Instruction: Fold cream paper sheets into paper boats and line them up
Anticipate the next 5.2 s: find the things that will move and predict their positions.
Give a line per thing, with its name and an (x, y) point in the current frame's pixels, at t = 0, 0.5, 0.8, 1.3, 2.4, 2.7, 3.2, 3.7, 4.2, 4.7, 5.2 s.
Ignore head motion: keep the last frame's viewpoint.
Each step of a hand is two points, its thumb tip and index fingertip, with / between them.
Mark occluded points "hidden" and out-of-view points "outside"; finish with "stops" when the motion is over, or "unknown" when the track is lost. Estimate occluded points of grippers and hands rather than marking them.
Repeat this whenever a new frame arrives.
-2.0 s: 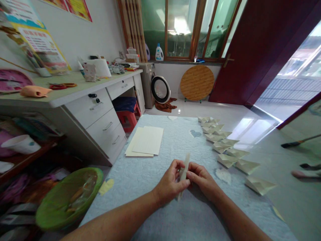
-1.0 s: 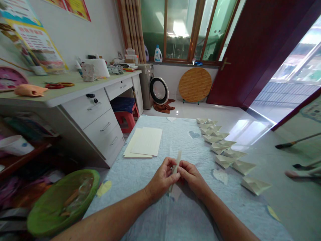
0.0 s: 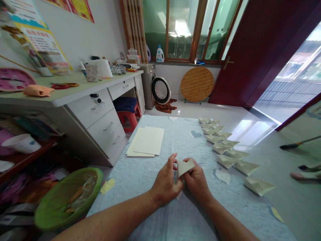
folded cream paper: (184, 167) (181, 164) (181, 163) (182, 170) (185, 178) (183, 176) (186, 164) (182, 172) (175, 167) (181, 165) (180, 169)
left hand: (180, 179)/(177, 156) (181, 168)/(181, 159) (181, 170)/(183, 160) (179, 171)/(182, 159) (182, 164)/(183, 172) (181, 162)/(177, 171) (186, 175)/(180, 158) (175, 168)/(181, 164) (173, 167)/(175, 162) (178, 165)/(182, 164) (181, 168)/(178, 173)
right hand: (182, 168)/(182, 167) (182, 167)/(182, 165) (183, 168)/(183, 165) (184, 170)/(182, 164) (181, 170)/(180, 169) (184, 172)/(181, 168) (187, 165)/(185, 168) (186, 167)/(184, 168) (185, 180)/(179, 163) (185, 168)/(184, 173) (183, 170)/(185, 176)

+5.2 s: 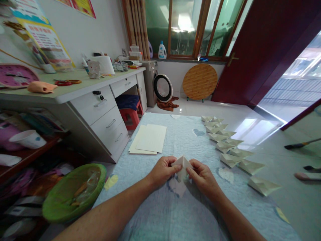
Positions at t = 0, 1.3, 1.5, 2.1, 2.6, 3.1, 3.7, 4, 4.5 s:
folded cream paper: (183, 167) (181, 173) (181, 175) (181, 171) (180, 169) (181, 168) (183, 175) (186, 178) (183, 167)
left hand: (184, 166)/(181, 171) (183, 164)/(178, 171) (183, 163)/(178, 171) (184, 163)/(179, 168) (182, 166)/(179, 166) (180, 170)/(184, 169) (180, 175)/(189, 176) (184, 178)/(190, 181) (182, 169)/(184, 170)
right hand: (186, 168)/(188, 174) (188, 168)/(188, 171) (187, 170)/(186, 172) (189, 167)/(188, 166) (185, 168)/(185, 171) (190, 170)/(187, 168) (189, 167)/(186, 171) (189, 167)/(188, 172) (190, 172)/(185, 162)

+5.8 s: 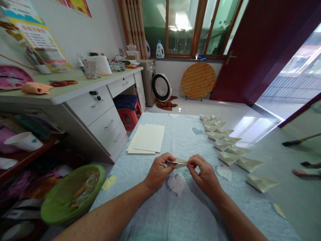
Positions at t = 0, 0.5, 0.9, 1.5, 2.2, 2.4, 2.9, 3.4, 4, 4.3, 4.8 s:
folded cream paper: (180, 163) (180, 163) (181, 162) (184, 164) (183, 166) (183, 167) (184, 164) (185, 166) (186, 167) (185, 166) (184, 168)
left hand: (178, 164)/(175, 165) (181, 163)/(176, 165) (180, 163)/(175, 164) (180, 169)/(178, 161) (183, 169)/(179, 166) (185, 173)/(181, 166) (180, 166)/(180, 168) (180, 168)/(181, 171) (181, 167)/(180, 172) (181, 168)/(180, 173) (182, 170)/(182, 174)
right hand: (190, 166)/(188, 168) (188, 165)/(188, 162) (189, 163)/(189, 167) (188, 163)/(187, 166) (185, 163)/(181, 164) (185, 164)/(181, 165) (188, 169)/(189, 156) (184, 170)/(185, 169) (184, 168)/(184, 167) (184, 168)/(185, 170) (185, 168)/(183, 168)

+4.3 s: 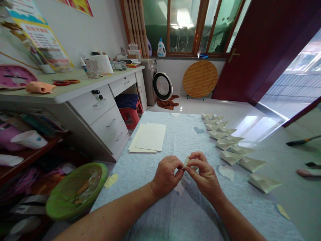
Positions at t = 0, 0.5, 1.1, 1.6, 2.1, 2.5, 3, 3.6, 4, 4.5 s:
left hand: (183, 167)/(182, 172) (184, 169)/(184, 173) (182, 161)/(178, 165) (182, 163)/(181, 152) (182, 173)/(189, 169) (181, 175)/(187, 169) (180, 180)/(189, 172) (178, 176)/(186, 167) (178, 179)/(187, 170) (184, 178)/(190, 172)
right hand: (186, 167)/(186, 169) (187, 167)/(185, 167) (189, 162)/(190, 164) (190, 161)/(192, 163) (194, 161)/(194, 163) (192, 163)/(188, 160) (188, 163)/(183, 156) (185, 164)/(180, 159) (190, 162)/(185, 154) (201, 168)/(193, 165)

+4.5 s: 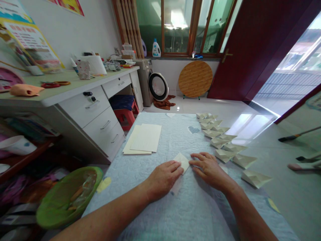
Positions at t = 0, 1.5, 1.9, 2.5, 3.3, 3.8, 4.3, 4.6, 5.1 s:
left hand: (178, 178)/(184, 172) (173, 162)/(174, 163) (173, 161)/(173, 162) (172, 162)/(171, 164) (171, 161)/(171, 161) (182, 180)/(187, 169) (184, 187)/(185, 170) (184, 188)/(184, 170) (187, 185)/(184, 165)
right hand: (195, 167)/(187, 165) (186, 162)/(185, 164) stops

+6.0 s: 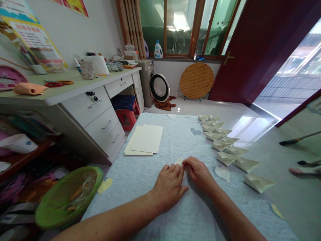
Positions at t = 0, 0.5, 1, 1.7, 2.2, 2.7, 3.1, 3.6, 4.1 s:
left hand: (189, 188)/(185, 169) (184, 188)/(177, 173) (184, 185)/(184, 171) (183, 188)/(177, 176) (181, 178)/(177, 174) (176, 165)/(179, 166) (177, 164)/(178, 159) (177, 172)/(176, 175) (174, 175)/(174, 176)
right hand: (187, 165)/(182, 168) (188, 171)/(180, 174) (189, 173)/(178, 169) (196, 172)/(191, 175) (187, 168)/(189, 168) (185, 168)/(187, 167) (189, 167)/(188, 170) (188, 171)/(184, 172) (188, 173)/(186, 176)

